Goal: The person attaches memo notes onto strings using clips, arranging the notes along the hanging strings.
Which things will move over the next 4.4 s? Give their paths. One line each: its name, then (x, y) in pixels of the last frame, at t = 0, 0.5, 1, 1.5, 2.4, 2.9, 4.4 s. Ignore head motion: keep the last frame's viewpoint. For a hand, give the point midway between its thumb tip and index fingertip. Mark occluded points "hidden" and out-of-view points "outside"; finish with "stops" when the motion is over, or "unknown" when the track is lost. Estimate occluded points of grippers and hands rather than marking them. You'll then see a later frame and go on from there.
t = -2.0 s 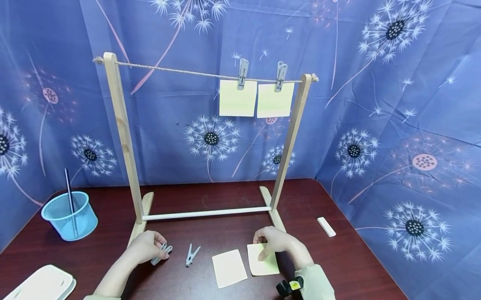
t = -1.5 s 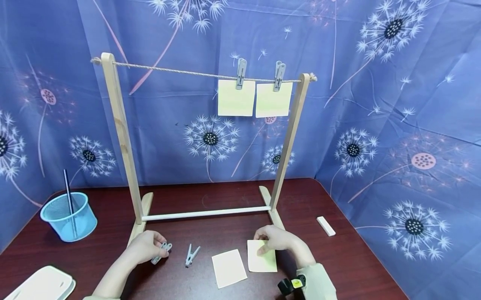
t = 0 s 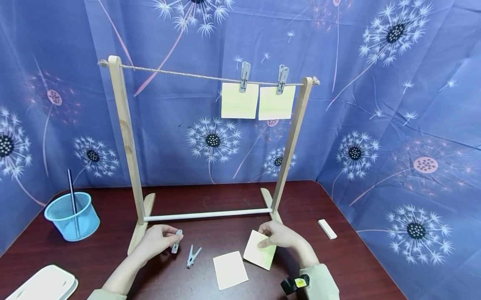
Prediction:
yellow memo note: (260, 250) (252, 230) (239, 207) (226, 175) (208, 131) (204, 113) (203, 104)
gray plastic clip: (177, 241) (179, 228) (180, 204) (181, 169) (186, 105) (196, 78) (203, 60)
left hand: (182, 235) (183, 222) (184, 199) (185, 165) (189, 100) (199, 70) (206, 44)
right hand: (262, 244) (256, 225) (243, 203) (233, 172) (216, 127) (214, 111) (213, 103)

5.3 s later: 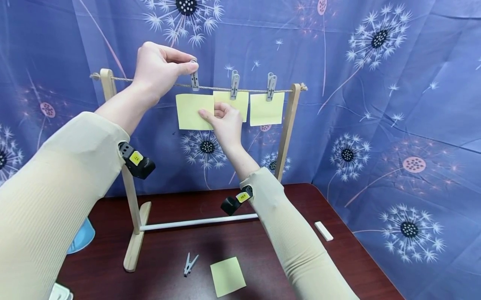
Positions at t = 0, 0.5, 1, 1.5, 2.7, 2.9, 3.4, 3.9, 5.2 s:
left hand: (198, 60) (201, 65) (202, 68) (204, 71) (204, 72) (204, 70) (197, 67) (197, 103) (196, 235)
right hand: (205, 109) (205, 109) (207, 109) (207, 109) (208, 112) (210, 115) (213, 127) (218, 150) (221, 235)

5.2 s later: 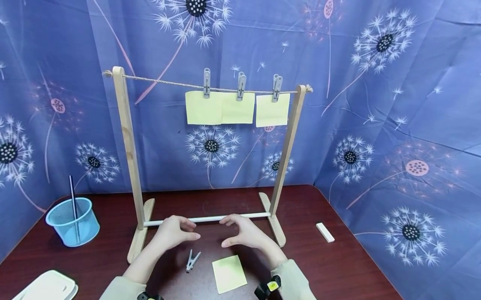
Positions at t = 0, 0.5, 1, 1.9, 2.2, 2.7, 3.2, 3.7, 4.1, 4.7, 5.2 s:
yellow memo note: (229, 274) (229, 274) (229, 273) (229, 273) (229, 273) (230, 271) (229, 268) (227, 268) (228, 267) (229, 265) (225, 256)
gray plastic clip: (192, 262) (192, 262) (192, 261) (192, 256) (192, 254) (192, 254) (193, 254) (193, 253) (193, 252) (195, 250) (188, 245)
left hand: (199, 232) (196, 249) (196, 258) (196, 258) (194, 257) (196, 259) (197, 257) (197, 256) (197, 255) (198, 253) (195, 243)
right hand: (223, 233) (224, 248) (227, 259) (229, 268) (229, 268) (229, 265) (228, 263) (227, 260) (227, 260) (230, 257) (229, 249)

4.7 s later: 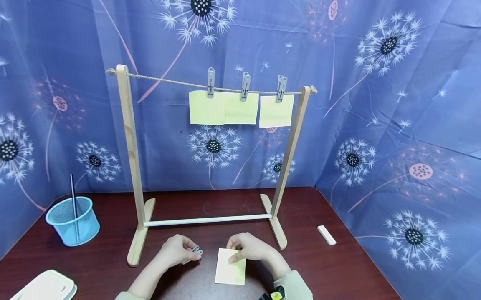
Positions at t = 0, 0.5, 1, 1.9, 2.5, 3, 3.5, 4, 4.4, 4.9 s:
yellow memo note: (231, 267) (227, 257) (219, 234) (201, 188) (191, 154) (174, 128) (162, 115) (164, 110) stops
gray plastic clip: (196, 251) (189, 246) (180, 220) (169, 168) (169, 120) (163, 79) (162, 63) (163, 64) stops
left hand: (199, 254) (196, 244) (188, 216) (175, 165) (173, 118) (168, 78) (167, 58) (168, 55) stops
right hand: (231, 259) (231, 250) (226, 229) (210, 183) (200, 150) (187, 124) (176, 112) (178, 108) stops

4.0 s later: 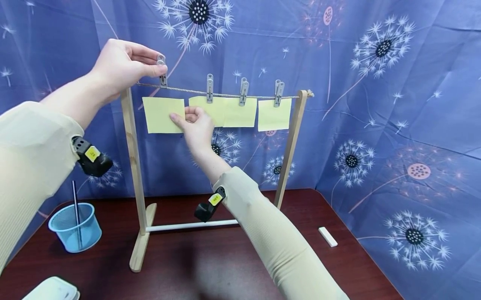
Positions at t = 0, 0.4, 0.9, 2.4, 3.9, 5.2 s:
gray plastic clip: (162, 71) (163, 71) (164, 74) (168, 87) stops
left hand: (167, 62) (165, 56) (166, 59) (172, 74) (173, 74) (172, 87)
right hand: (178, 113) (180, 114) (180, 113) (182, 110) (183, 112) (212, 147)

